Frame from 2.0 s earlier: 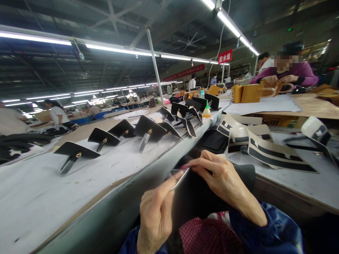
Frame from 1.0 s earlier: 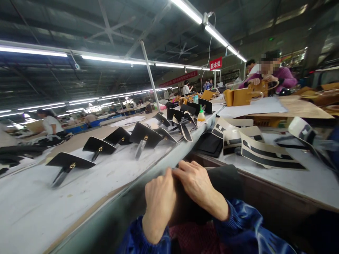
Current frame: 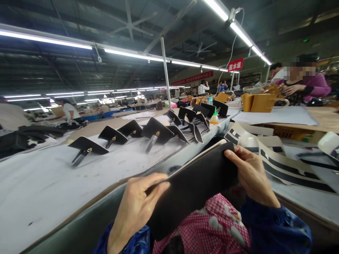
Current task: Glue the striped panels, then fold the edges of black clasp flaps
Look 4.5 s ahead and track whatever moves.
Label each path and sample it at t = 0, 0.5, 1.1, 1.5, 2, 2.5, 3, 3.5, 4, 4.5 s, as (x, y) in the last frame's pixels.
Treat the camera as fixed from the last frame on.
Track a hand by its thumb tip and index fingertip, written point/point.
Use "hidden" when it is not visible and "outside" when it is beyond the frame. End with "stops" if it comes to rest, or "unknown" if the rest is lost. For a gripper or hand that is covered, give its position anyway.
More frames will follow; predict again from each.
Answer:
black lined bag panel with gold clasps: (192, 185) (202, 179) (207, 183) (209, 183) (212, 189) (214, 192) (212, 195) (213, 200) (202, 203) (193, 210)
left hand: (168, 181)/(171, 180) (169, 181)/(174, 179) (187, 177)/(191, 171) (193, 175)/(197, 167) (199, 172)/(204, 172) (198, 179)/(204, 177) (199, 178)/(203, 178) (203, 180)/(207, 184) (194, 180)/(199, 185) (181, 165)/(179, 180)
right hand: (223, 150)/(227, 154) (230, 154)/(233, 152) (227, 155)/(231, 156) (226, 156)/(231, 160) (219, 160)/(223, 164) (225, 159)/(230, 167) (222, 160)/(228, 170) (216, 165)/(226, 175) (205, 172)/(205, 173) (219, 150)/(215, 170)

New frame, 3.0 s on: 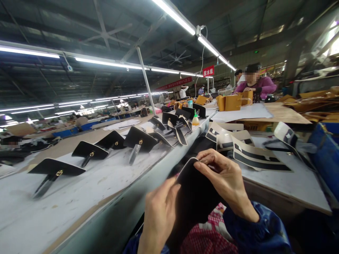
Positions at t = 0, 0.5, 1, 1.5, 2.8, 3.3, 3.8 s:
black lined bag panel with gold clasps: (190, 198) (189, 203) (181, 208) (173, 218) (172, 211) (195, 210) hidden
left hand: (178, 183)/(182, 181) (180, 185)/(185, 188) (173, 186)/(178, 190) (159, 173)/(160, 189) (147, 187)/(147, 191) unknown
right hand: (195, 162)/(201, 171) (189, 168)/(200, 175) (182, 176)/(183, 177) (193, 152)/(193, 171) (169, 186)/(171, 181) (225, 208)/(219, 204) unknown

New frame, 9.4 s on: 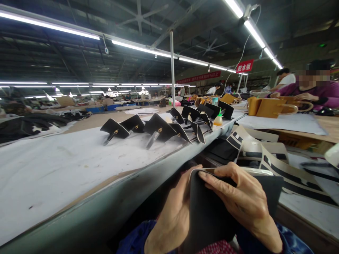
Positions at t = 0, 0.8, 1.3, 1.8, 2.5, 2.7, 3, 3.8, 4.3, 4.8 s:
black clasp panel with striped cream back: (221, 172) (210, 201) (198, 203) (203, 194) (203, 193) (196, 189) (197, 190) (204, 190) (195, 188) (199, 182)
plain black lining sheet: (220, 213) (211, 211) (198, 207) (203, 196) (203, 195) (196, 191) (197, 191) (204, 191) (195, 190) (195, 190)
left hand: (199, 189)/(198, 165) (189, 179)/(194, 162) (183, 174)/(191, 169) (176, 174)/(182, 170) (179, 179)/(187, 175) (171, 175)/(177, 173) (172, 179)/(178, 175) (176, 195)/(184, 183) (178, 177)/(180, 168) (175, 171)/(175, 167)
right hand: (213, 178)/(201, 174) (205, 176)/(194, 171) (195, 180)/(186, 172) (202, 171)/(204, 167) (199, 167)/(204, 168) (202, 164)/(206, 164) (203, 164)/(203, 164) (203, 167)/(196, 166) (192, 166)/(189, 169) (187, 172)/(185, 165)

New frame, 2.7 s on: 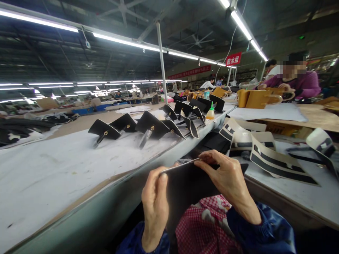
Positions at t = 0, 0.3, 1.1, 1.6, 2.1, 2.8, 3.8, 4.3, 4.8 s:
black clasp panel with striped cream back: (191, 185) (191, 186) (198, 186) (190, 184) (194, 177) (178, 149) (198, 179) (203, 183) (204, 185)
plain black lining sheet: (191, 187) (191, 188) (198, 187) (190, 186) (190, 185) (171, 170) (198, 179) (203, 183) (204, 185)
left hand: (164, 174)/(170, 171) (165, 178)/(171, 174) (170, 194)/(177, 182) (171, 175)/(173, 165) (169, 169)/(170, 165) (150, 166)/(153, 164) (172, 176)/(177, 175) (185, 175)/(190, 170) (189, 172)/(194, 171)
right hand: (195, 159)/(199, 159) (196, 159)/(197, 159) (196, 163)/(189, 162) (186, 162)/(183, 165) (181, 168)/(179, 162) (204, 152)/(207, 156) (226, 151)/(227, 148) (223, 152)/(223, 149) (224, 154)/(226, 157)

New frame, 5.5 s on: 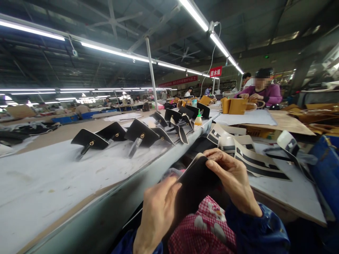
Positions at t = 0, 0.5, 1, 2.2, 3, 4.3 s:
black clasp panel with striped cream back: (191, 192) (192, 195) (190, 199) (188, 201) (171, 200) (161, 195)
plain black lining sheet: (191, 192) (192, 195) (190, 199) (188, 201) hidden hidden
left hand: (177, 183)/(182, 183) (178, 187)/(183, 186) (183, 177)/(188, 169) (171, 165)/(174, 174) (151, 174)/(150, 162) (133, 178)/(130, 179)
right hand: (206, 160)/(210, 168) (206, 160)/(209, 168) (199, 167)/(203, 175) (212, 152)/(203, 165) (184, 169)/(185, 174) (185, 176)/(187, 164)

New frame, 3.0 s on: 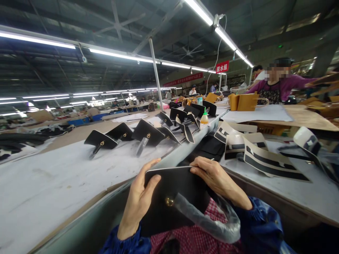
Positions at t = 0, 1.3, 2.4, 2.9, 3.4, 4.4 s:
black clasp panel with striped cream back: (177, 198) (168, 192) (184, 200) (206, 199) outside hidden
left hand: (157, 173)/(157, 161) (141, 176)/(138, 177) unknown
right hand: (190, 167)/(191, 173) (191, 175)/(193, 163) (177, 185)/(181, 176) (238, 191)/(232, 186) outside (207, 156)/(209, 152)

